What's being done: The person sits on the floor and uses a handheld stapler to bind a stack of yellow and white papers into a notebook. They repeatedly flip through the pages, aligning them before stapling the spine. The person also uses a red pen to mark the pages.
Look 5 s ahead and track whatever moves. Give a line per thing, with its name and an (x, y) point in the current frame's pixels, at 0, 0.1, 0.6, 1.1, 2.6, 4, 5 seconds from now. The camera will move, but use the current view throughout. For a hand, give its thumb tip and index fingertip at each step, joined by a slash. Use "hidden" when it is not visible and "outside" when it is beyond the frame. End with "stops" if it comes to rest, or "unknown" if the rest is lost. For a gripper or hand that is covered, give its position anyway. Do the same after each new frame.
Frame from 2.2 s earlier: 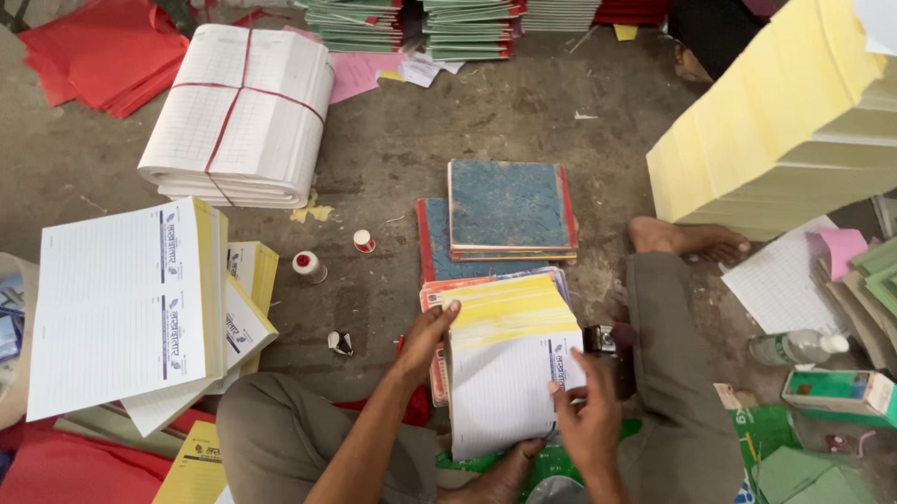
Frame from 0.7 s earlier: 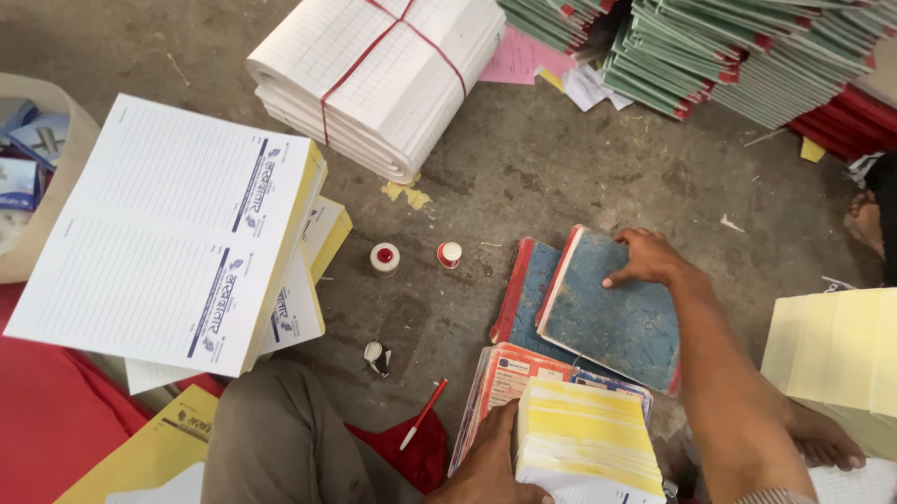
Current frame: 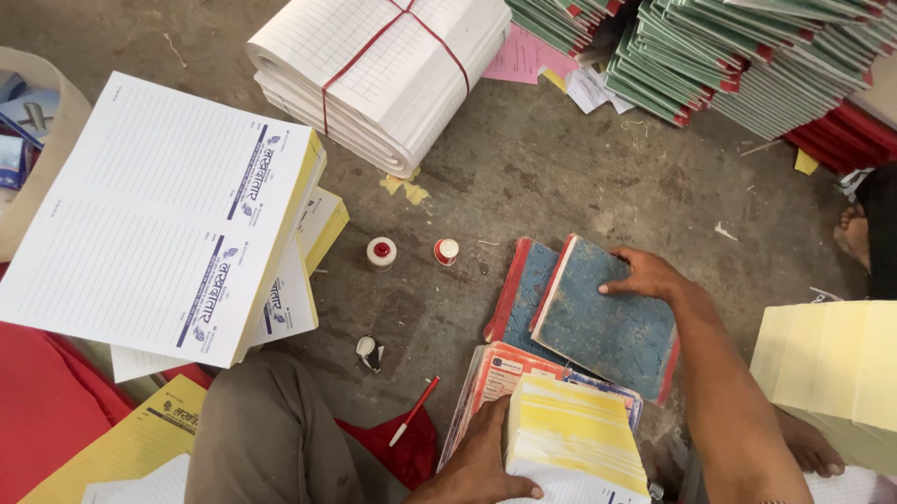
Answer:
stack of yellow and white sheets: (575, 448) (573, 447) (579, 473) outside outside (551, 475) (555, 452)
worn blue books with red spine: (608, 319) (607, 319) (645, 313) (598, 312) (565, 408) (590, 389) (580, 360)
left hand: (537, 496)/(509, 395) (536, 496)/(511, 398) outside/(519, 411) outside/(535, 467) outside/(551, 487) (541, 459)/(501, 385) (525, 341)/(519, 310)
right hand: (604, 293)/(608, 254) (604, 291)/(610, 258) (671, 332)/(690, 291) (626, 335)/(639, 296) (566, 379)/(563, 341) outside/(676, 479) (655, 459)/(663, 441)

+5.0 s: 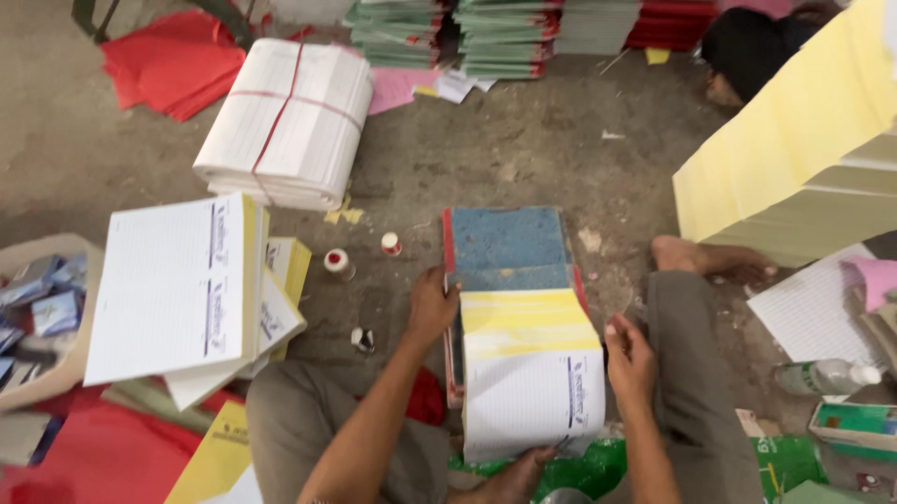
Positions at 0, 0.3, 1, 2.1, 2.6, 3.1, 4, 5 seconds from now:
stack of yellow and white sheets: (530, 370) (530, 370) (530, 370) (535, 354) (529, 349) (523, 360) (528, 357) (530, 347)
left hand: (458, 285)/(448, 267) (468, 277)/(453, 262) (455, 282)/(444, 266) (450, 289)/(462, 269) (444, 282)/(452, 269) (447, 277)/(460, 267) (515, 354)/(492, 306) (413, 306)/(403, 309)
right hand: (606, 327)/(613, 313) (580, 297)/(583, 288) (576, 300)/(579, 291) (599, 363)/(600, 337) (584, 362)/(587, 346) (584, 370)/(585, 354) (511, 342)/(529, 301) (617, 348)/(627, 320)

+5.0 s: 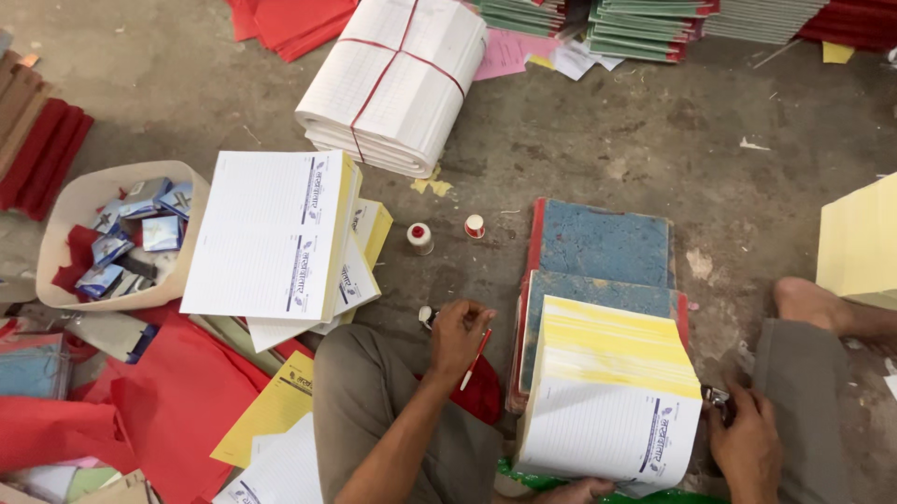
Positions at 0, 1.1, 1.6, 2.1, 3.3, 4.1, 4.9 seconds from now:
metal numbering stamp (stapler-like): (716, 400) (714, 402) (714, 399) (714, 396) (651, 431) (652, 424) (684, 421)
left hand: (491, 315)/(480, 316) (502, 262)/(515, 233) (502, 263)/(513, 233) (487, 276)/(476, 252) (567, 460)/(562, 453) (538, 409)/(564, 390) (546, 409)/(564, 387)
right hand: (710, 408)/(730, 380) (707, 412)/(731, 386) (705, 409)/(729, 382) (713, 403)/(731, 378) (660, 437)/(671, 418) (656, 439)/(669, 421) (723, 422)/(732, 409)

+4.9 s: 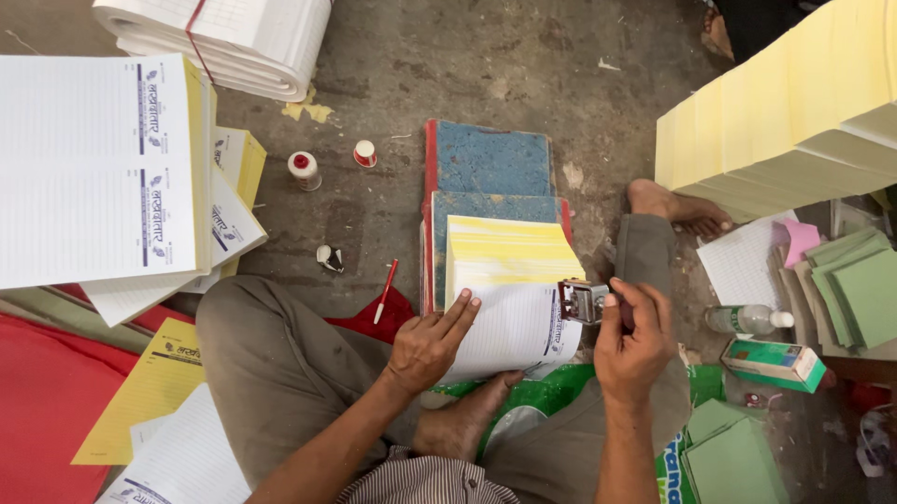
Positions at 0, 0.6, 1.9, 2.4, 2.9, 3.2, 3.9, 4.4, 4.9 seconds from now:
metal numbering stamp (stapler-like): (582, 301) (553, 303) (578, 289) (569, 297) (573, 291) (576, 289) (608, 294) (586, 293) (607, 285)
left hand: (457, 322)/(473, 297) (470, 325)/(474, 295) (468, 307)/(475, 283) (478, 305)/(481, 281) (478, 307)/(482, 280) (477, 304)/(479, 276) (473, 308)/(483, 283) (467, 314)/(486, 287) (476, 330)/(499, 316)
right hand: (610, 296)/(617, 283) (582, 299)/(585, 280) (605, 284)/(607, 270) (574, 294)/(575, 278) (576, 289)/(577, 275) (578, 288)/(579, 275) (640, 289)/(643, 276) (616, 282)/(617, 268) (639, 287)/(641, 274)

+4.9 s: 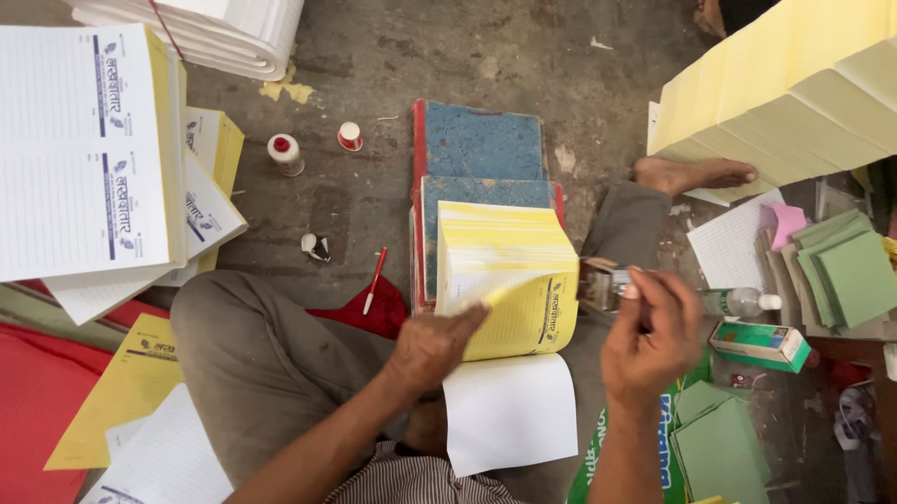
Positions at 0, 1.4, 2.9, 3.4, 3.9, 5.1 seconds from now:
metal numbering stamp (stapler-like): (600, 287) (563, 301) (587, 300) (569, 296) (575, 292) (564, 304)
left hand: (458, 325)/(482, 311) (452, 315)/(474, 289) (478, 356)/(496, 343) (460, 305)/(473, 288) (457, 301)/(477, 284) (487, 357)/(502, 321)
right hand: (632, 290)/(636, 277) (585, 289)/(587, 270) (622, 290)/(627, 275) (592, 289)/(593, 272) (606, 288)/(609, 271) (593, 292)/(594, 273)

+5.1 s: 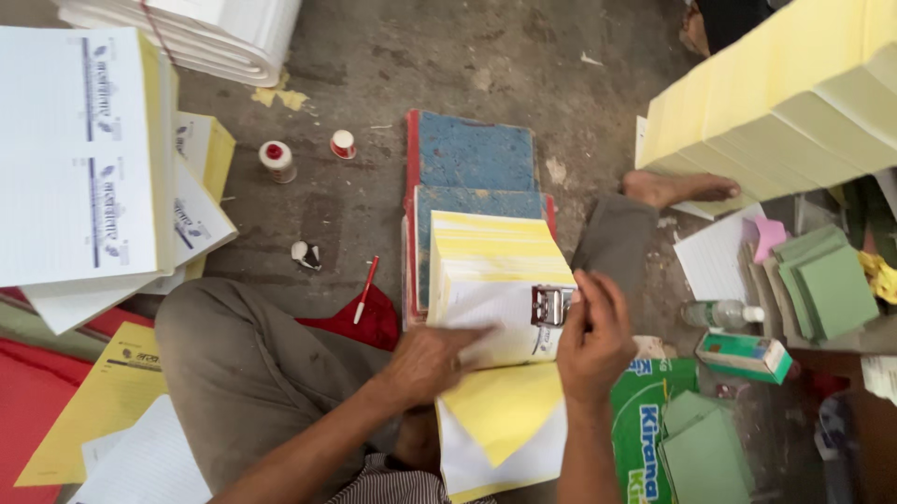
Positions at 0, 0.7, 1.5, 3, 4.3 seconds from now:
metal numbering stamp (stapler-like): (551, 307) (571, 296) (543, 301) (559, 311) (544, 308)
left hand: (476, 361)/(490, 325) (478, 437)/(508, 408) (448, 309)/(467, 289) (448, 317)/(469, 299) (455, 310)/(474, 290)
right hand: (579, 295)/(580, 277) (606, 292)/(609, 279) (566, 296)/(559, 279) (587, 310)/(588, 292) (565, 300)/(560, 283)

